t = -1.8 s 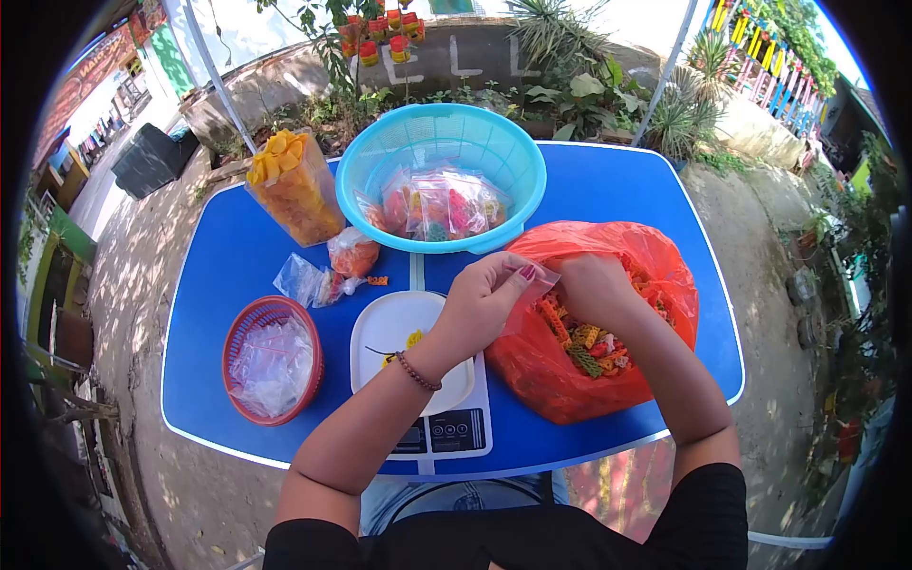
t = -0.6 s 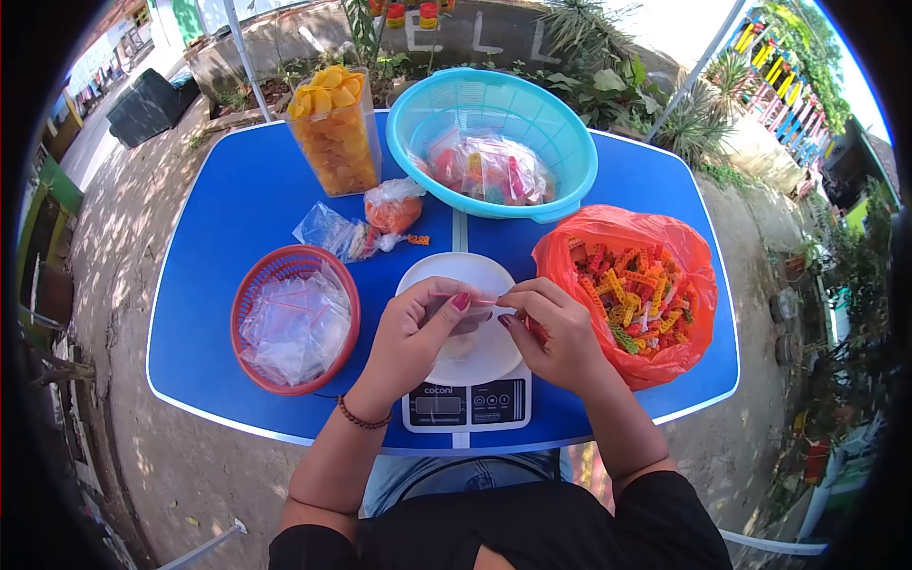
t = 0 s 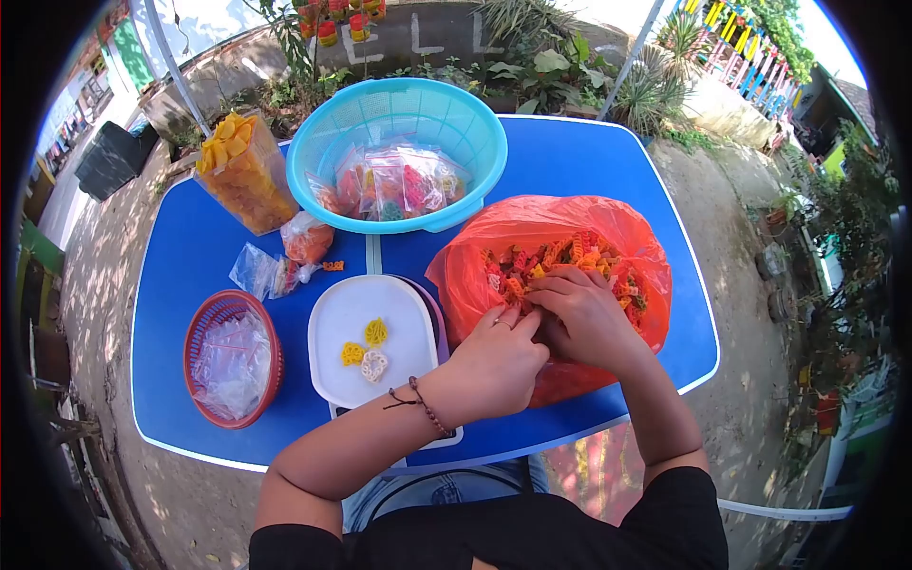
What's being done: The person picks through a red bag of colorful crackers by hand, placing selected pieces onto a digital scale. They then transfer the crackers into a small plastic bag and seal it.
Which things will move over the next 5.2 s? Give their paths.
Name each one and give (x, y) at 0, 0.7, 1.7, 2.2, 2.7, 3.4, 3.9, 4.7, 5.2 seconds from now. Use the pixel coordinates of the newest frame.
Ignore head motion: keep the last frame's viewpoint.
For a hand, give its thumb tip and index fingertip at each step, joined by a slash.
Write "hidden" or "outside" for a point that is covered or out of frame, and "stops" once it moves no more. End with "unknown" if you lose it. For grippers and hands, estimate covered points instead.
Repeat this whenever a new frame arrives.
small clear zip bag: hidden hidden (495, 367) (348, 340) (326, 332) (324, 337) (319, 340) (343, 364) (359, 376)
round white cracker: (373, 366) (373, 366) (373, 366) (373, 366) (373, 366) (373, 366) (373, 366) (399, 337) (377, 366)
round red cracker: hidden hidden hidden (392, 332) (396, 358) (396, 358) (396, 358) (396, 358) hidden
left hand: (523, 371)/(525, 361) (523, 364)/(518, 358) (484, 371)/(487, 366) (342, 326)/(353, 316) (307, 314)/(327, 307) (306, 317)/(325, 304) (304, 324)/(320, 306) (360, 368)/(343, 348) (378, 382)/(363, 356)
right hand: (549, 319)/(540, 300) (536, 270)/(534, 261) (538, 292)/(540, 270) (401, 333)/(386, 324) (416, 338)/(381, 328) (413, 332)/(382, 331) (402, 339)/(394, 337) (413, 334)/(409, 324) (390, 362)/(387, 360)

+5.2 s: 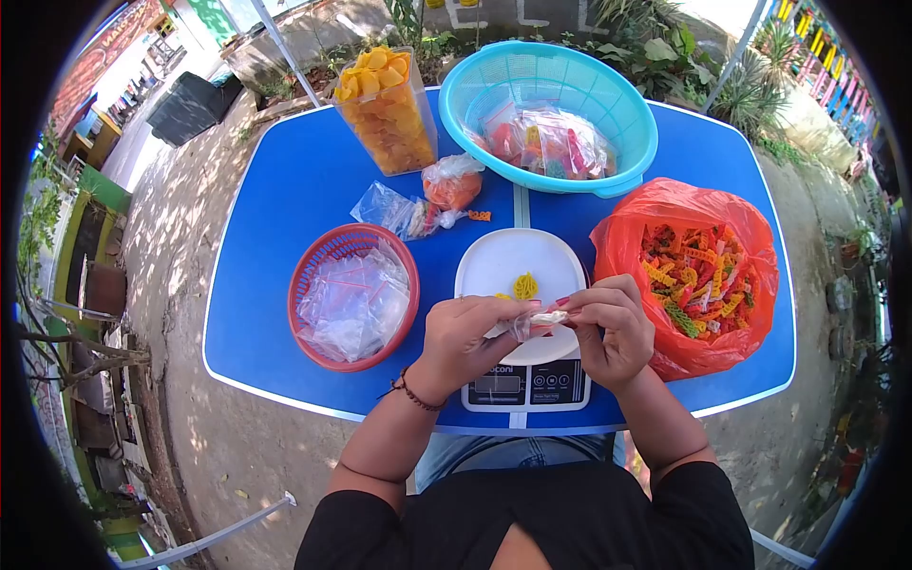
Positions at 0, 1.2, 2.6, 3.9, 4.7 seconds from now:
small clear zip bag: (522, 328) (521, 306) (504, 312) (507, 307) (524, 324)
round yellow cracker: (524, 286) (524, 286) (524, 286) (546, 289) hidden
round yellow cracker: (502, 298) hidden (563, 292) (500, 310) hidden
round white cracker: (549, 318) hidden (496, 335) (499, 334) hidden
left hand: (537, 336)/(533, 307) (528, 324)/(522, 286) (514, 301)/(513, 282) (498, 278)/(515, 273) (536, 323)/(545, 308)
right hand: (565, 315)/(570, 312) (580, 306)/(597, 288) (571, 292)/(573, 280) (550, 298)/(540, 280) (561, 312)/(554, 305)

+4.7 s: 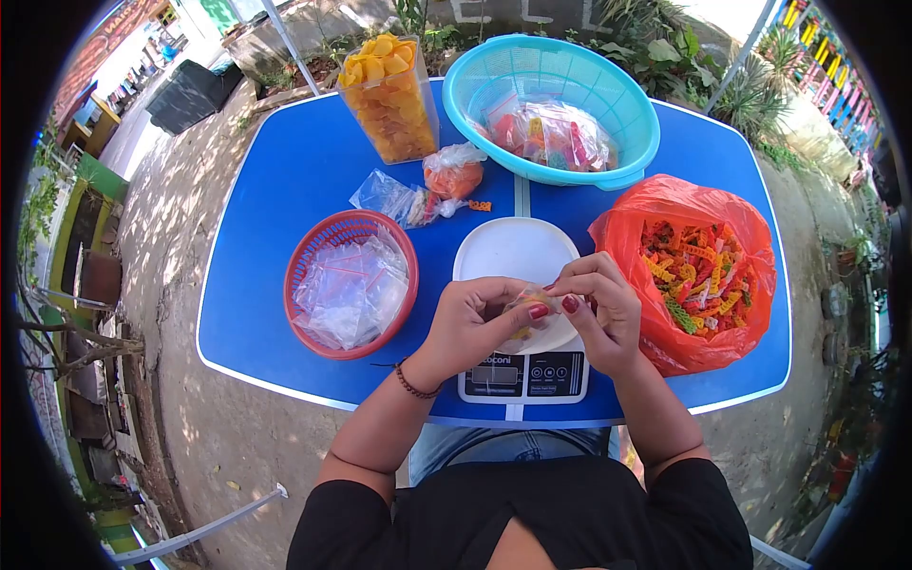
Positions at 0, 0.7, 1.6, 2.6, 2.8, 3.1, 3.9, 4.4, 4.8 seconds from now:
small clear zip bag: (524, 313) (528, 301) (531, 308) (541, 313) (543, 312) (542, 305) (557, 223) (530, 109) (519, 111)
left hand: (537, 312)/(546, 298) (523, 294)/(541, 276) (530, 299)/(541, 277) (536, 311)/(536, 303) (538, 309)/(536, 300) (533, 302)/(526, 297) (555, 297)/(544, 252) (558, 184)/(520, 122) (514, 255)/(491, 195)
right hand: (562, 302)/(555, 295) (554, 300)/(558, 287) (557, 306)/(564, 298) (559, 304)/(563, 302) (559, 303)/(561, 300) (553, 297)/(560, 297) (564, 269)/(602, 223) (567, 140)/(553, 126) (530, 206)/(511, 187)

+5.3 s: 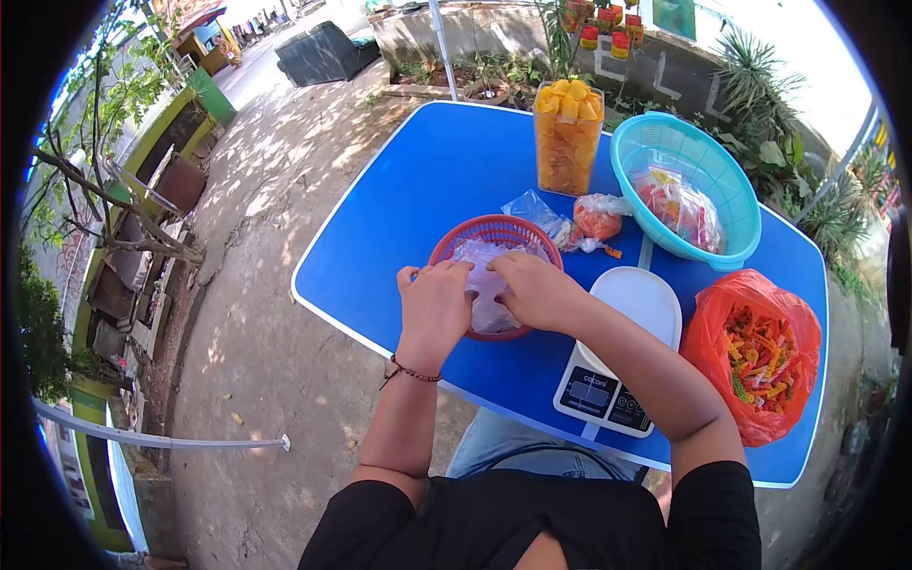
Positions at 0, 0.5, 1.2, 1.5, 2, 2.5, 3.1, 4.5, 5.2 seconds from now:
small clear zip bag: hidden (490, 269) (618, 288) (717, 334) (709, 409) (708, 393) hidden hidden (729, 384)
left hand: (469, 295)/(468, 270) (469, 284)/(473, 254) (618, 292)/(627, 274) (709, 342)/(715, 332) (703, 404)/(702, 400) (700, 386)/(700, 384) (693, 393)/(693, 395) (696, 387)/(701, 390) (713, 385)/(719, 375)
right hand: (505, 295)/(493, 270) (505, 273)/(500, 229) (643, 304)/(656, 298) (725, 353)/(734, 342) (736, 386)/(741, 367) (719, 359)/(722, 342) (760, 352)/(765, 346) (737, 326)/(741, 312) (729, 329)/(727, 319)

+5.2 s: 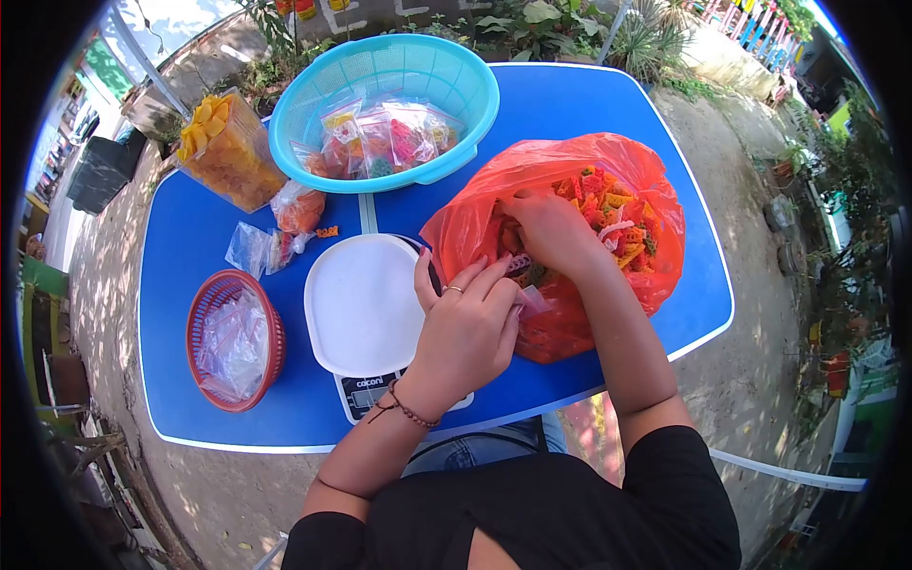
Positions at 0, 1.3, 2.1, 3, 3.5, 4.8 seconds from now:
small clear zip bag: (533, 301) (344, 330) (534, 312) (541, 325) stops
left hand: (510, 313)/(510, 299) (344, 326)/(345, 315) (511, 321)/(518, 312) (517, 331)/(525, 323) stops
right hand: (513, 227)/(506, 216) (374, 304)/(366, 288) (555, 214)/(546, 201) (552, 247)/(545, 232) (553, 222)/(548, 200) (560, 239)/(541, 228)

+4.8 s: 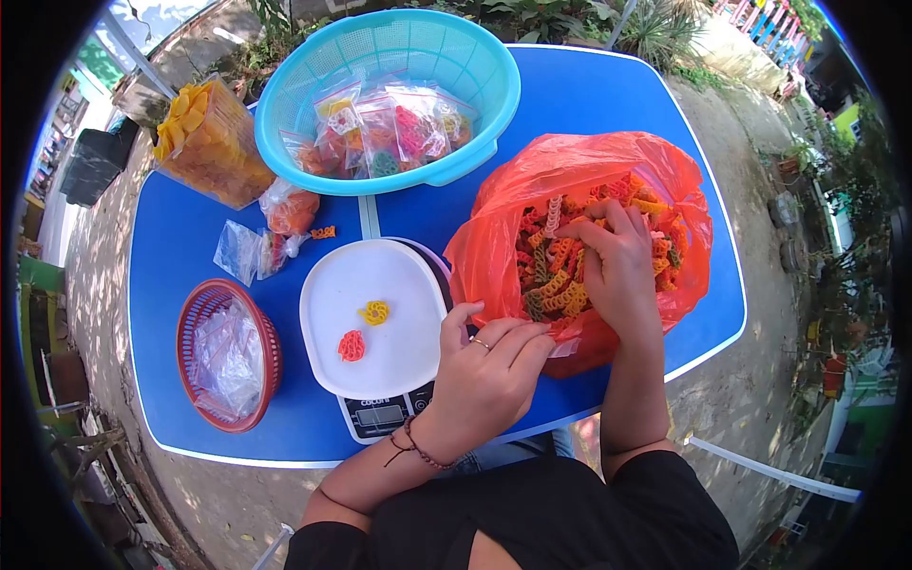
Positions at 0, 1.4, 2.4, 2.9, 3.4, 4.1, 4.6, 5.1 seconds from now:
small clear zip bag: (563, 348) (561, 346) (316, 347) (464, 370) hidden hidden hidden (571, 396)
red plastic bag of colorful crackers: (581, 249) (581, 249) (581, 249) (581, 249) (591, 244) (616, 213) (579, 261) (587, 260)
small orange cracker: hidden hidden (385, 341) (376, 337) (367, 333) stops
left hand: (533, 355)/(545, 346) (531, 353)/(544, 346) (316, 348)/(311, 334) (445, 379)/(449, 375) (567, 375)/(559, 371) (597, 351)/(602, 340) (543, 394)/(544, 389) (552, 409)/(555, 399)
right hand: (585, 248)/(566, 235) (607, 233)/(591, 210) (407, 355)/(383, 342) (556, 313)/(541, 306) (612, 361)/(613, 324) (656, 282)/(680, 289) (607, 393)/(613, 360) (590, 328)/(589, 312)

